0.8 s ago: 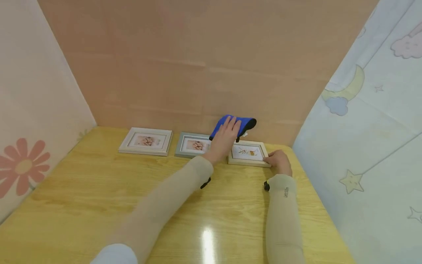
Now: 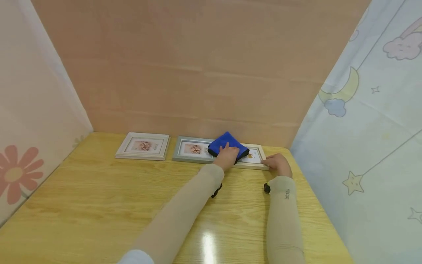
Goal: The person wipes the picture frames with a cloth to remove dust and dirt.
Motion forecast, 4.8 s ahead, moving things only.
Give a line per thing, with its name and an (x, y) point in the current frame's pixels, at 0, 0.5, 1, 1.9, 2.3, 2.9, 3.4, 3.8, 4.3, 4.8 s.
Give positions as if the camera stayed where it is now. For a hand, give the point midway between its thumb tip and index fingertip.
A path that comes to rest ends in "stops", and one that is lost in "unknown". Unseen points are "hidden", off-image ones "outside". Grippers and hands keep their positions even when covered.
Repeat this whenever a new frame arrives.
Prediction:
blue cloth with black trim: hidden hidden (231, 150) (235, 152) (235, 151) (235, 150) (243, 153) (241, 150) (244, 158) (234, 162)

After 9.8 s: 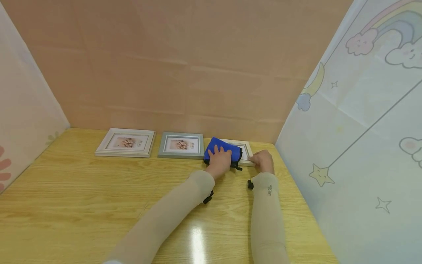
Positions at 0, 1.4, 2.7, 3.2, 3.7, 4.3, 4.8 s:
blue cloth with black trim: (223, 153) (224, 146) (225, 167) (224, 175) (225, 180) stops
left hand: (233, 158) (235, 147) (233, 172) (233, 184) (238, 189) (214, 144) (218, 149)
right hand: (256, 159) (255, 159) (255, 158) (255, 158) (255, 158) (258, 158) (253, 149)

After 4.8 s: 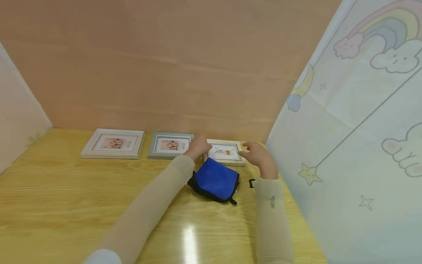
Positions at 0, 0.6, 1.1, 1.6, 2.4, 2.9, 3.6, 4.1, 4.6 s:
blue cloth with black trim: (216, 180) (214, 182) (214, 177) (243, 137) (241, 150) (238, 148) (240, 148) (229, 146) (239, 148)
right hand: (244, 150) (207, 188) (214, 178) (249, 141) (250, 153) (247, 149) (248, 149) (230, 147) (246, 148)

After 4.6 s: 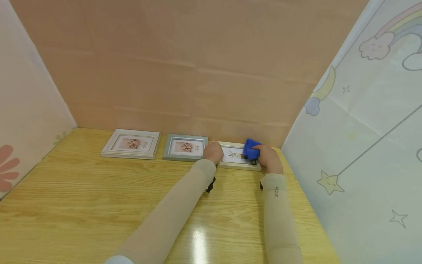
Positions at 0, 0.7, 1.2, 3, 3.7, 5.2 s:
blue cloth with black trim: (253, 151) (258, 155) (248, 151) (251, 163) hidden (239, 150)
right hand: (261, 152) (266, 158) (248, 152) (256, 163) unknown

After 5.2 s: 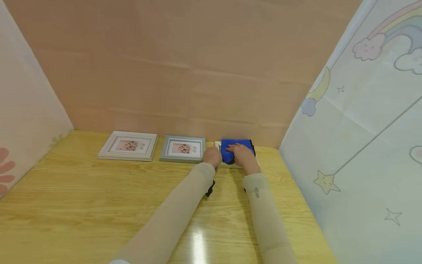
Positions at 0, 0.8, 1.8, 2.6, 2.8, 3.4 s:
blue cloth with black trim: (237, 151) (239, 153) (249, 158) (247, 161) (234, 162) hidden
right hand: (235, 152) (242, 156) (257, 159) (256, 162) (243, 162) unknown

